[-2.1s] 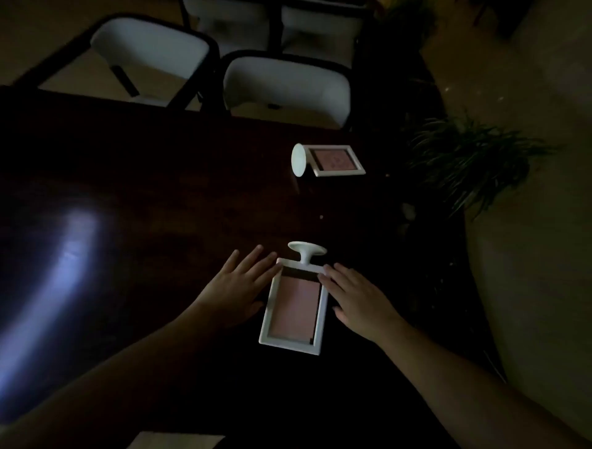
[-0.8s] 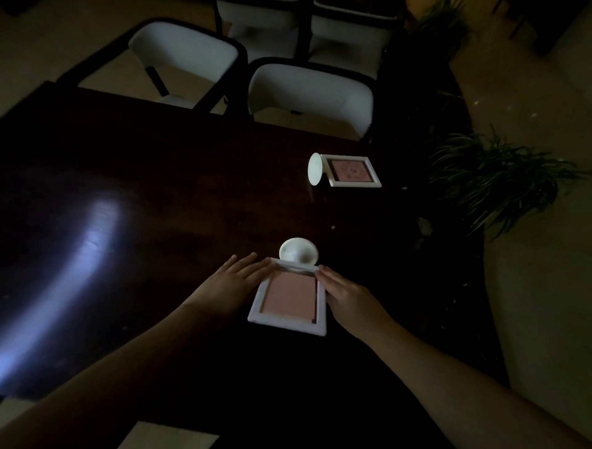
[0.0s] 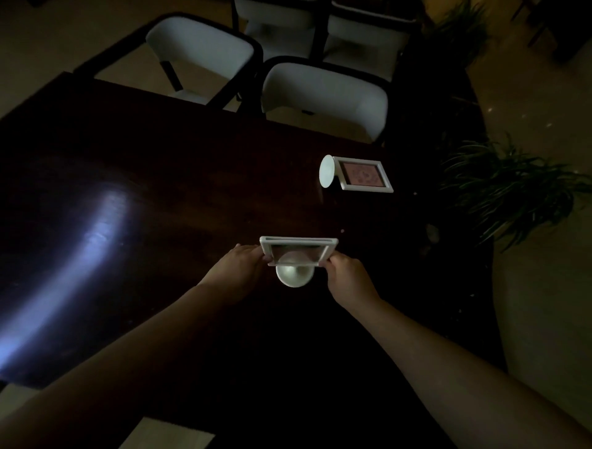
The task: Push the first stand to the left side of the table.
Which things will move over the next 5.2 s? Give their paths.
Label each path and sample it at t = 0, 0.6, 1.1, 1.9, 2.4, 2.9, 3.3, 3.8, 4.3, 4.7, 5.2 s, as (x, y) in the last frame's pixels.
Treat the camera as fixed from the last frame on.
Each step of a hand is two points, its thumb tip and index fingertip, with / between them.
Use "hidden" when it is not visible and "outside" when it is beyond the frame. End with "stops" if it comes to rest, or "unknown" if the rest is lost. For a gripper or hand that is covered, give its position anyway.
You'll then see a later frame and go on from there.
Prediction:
white sign stand with pink and green card: (297, 256) (300, 250) (300, 248) (290, 247) (243, 246) (169, 248) (137, 243) (113, 233) (78, 211) (39, 185) (10, 156)
left hand: (267, 256)/(272, 259) (272, 275)/(264, 256) (293, 317)/(281, 278) (293, 313)/(281, 282) (246, 313)/(236, 282) (172, 317)/(168, 285) (141, 311)/(140, 280) (128, 296)/(124, 268) (91, 275)/(91, 248) (49, 251)/(53, 226) (24, 220)/(26, 198)
right hand: (326, 261)/(321, 262) (322, 263)/(327, 253) (320, 300)/(313, 273) (310, 302)/(295, 273) (265, 300)/(252, 274) (203, 307)/(187, 277) (172, 300)/(160, 272) (145, 286)/(144, 261) (107, 268)/(111, 242) (66, 246)/(75, 222) (38, 217)/(49, 195)

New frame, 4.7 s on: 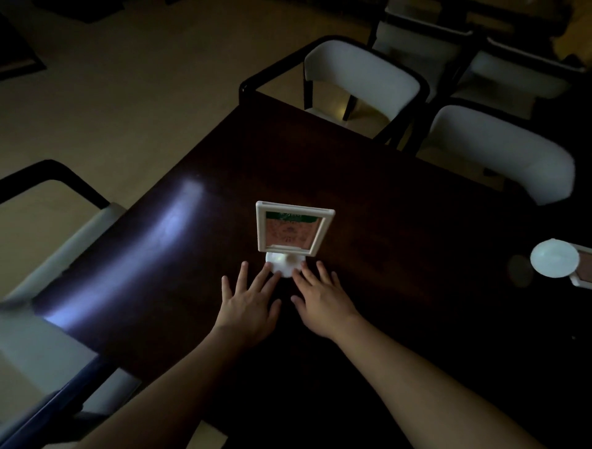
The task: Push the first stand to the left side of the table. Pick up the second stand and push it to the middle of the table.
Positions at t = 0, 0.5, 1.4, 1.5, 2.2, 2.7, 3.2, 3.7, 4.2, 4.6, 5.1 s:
white sign stand with pink and green card: (291, 232) (266, 198) (235, 157) (231, 153) (223, 160) stops
white sign stand with pink card: (574, 262) (574, 262) (574, 262) (574, 262) (574, 262) (574, 262) (574, 262) (574, 262) (574, 262) (569, 264) (551, 247)
left hand: (280, 300)/(277, 269) (252, 257)/(250, 231) (220, 212)/(220, 191) (217, 209)/(217, 188) (217, 212)/(213, 182) (302, 243)/(299, 202) (452, 308)/(438, 257) (573, 324)/(567, 274) (576, 288)/outside (574, 285)/(588, 248) (557, 302)/(574, 264)
right hand: (293, 295)/(294, 267) (262, 255)/(266, 230) (230, 214)/(236, 191) (226, 211)/(232, 188) (235, 217)/(239, 190) (328, 249)/(337, 218) (514, 305)/(532, 279) outside outside (585, 279)/(577, 281) (581, 277)/(578, 270)

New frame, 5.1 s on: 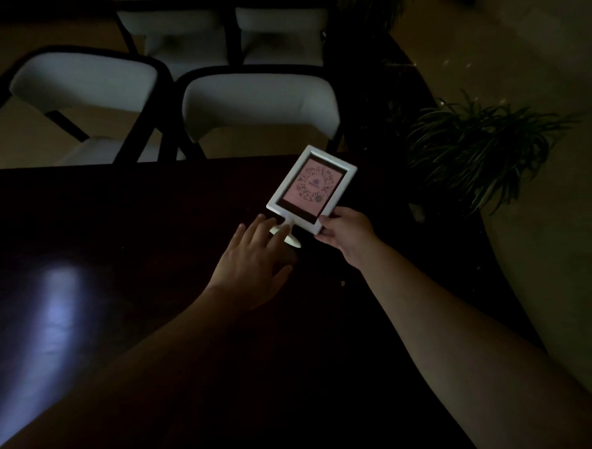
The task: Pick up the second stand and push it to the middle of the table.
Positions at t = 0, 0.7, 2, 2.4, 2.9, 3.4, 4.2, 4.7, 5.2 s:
white sign stand with pink card: (310, 193) (276, 202) (270, 234) (254, 240) (216, 255) (167, 279) (55, 312) outside outside
left hand: (292, 269)/(287, 221) (276, 311)/(270, 268) (271, 323)/(257, 274) (250, 333)/(237, 283) (197, 354)/(188, 302) (125, 397)/(119, 339) (17, 433)/(8, 377) outside outside
right hand: (320, 221)/(319, 212) (298, 233)/(297, 221) (280, 299)/(274, 277) (261, 306)/(256, 284) (207, 331)/(210, 302) (136, 372)/(147, 334) (21, 414)/(46, 365) outside outside

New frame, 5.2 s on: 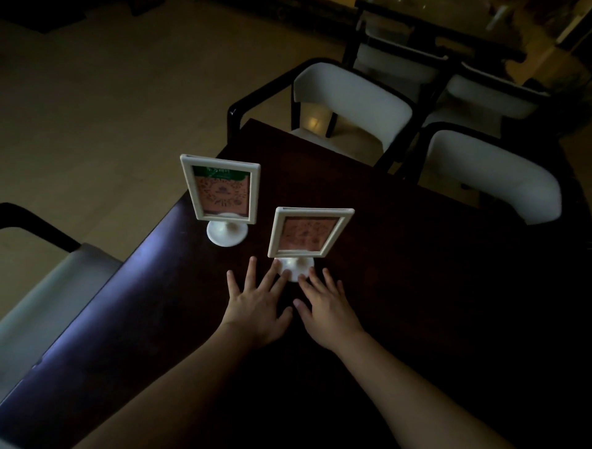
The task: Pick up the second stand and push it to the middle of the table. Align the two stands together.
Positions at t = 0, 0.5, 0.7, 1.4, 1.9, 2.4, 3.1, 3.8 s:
white sign stand with pink and green card: (223, 194) (223, 194) (223, 194) (223, 194) (232, 200) (236, 202) stops
white sign stand with pink card: (305, 237) (296, 225) (292, 222) (285, 226) (274, 221) (271, 219) (273, 224) (270, 224)
left hand: (292, 306)/(285, 266) (279, 291)/(275, 254) (273, 289)/(271, 252) (217, 231)/(223, 195) (229, 167)/(246, 129) (218, 163)/(238, 160) (220, 165)/(238, 167) (214, 166)/(235, 167)
right hand: (296, 298)/(301, 271) (284, 285)/(291, 260) (282, 282)/(287, 258) (298, 248)/(297, 224) (289, 196)/(289, 163) (282, 193)/(278, 189) (284, 195)/(281, 192) (280, 193)/(276, 188)

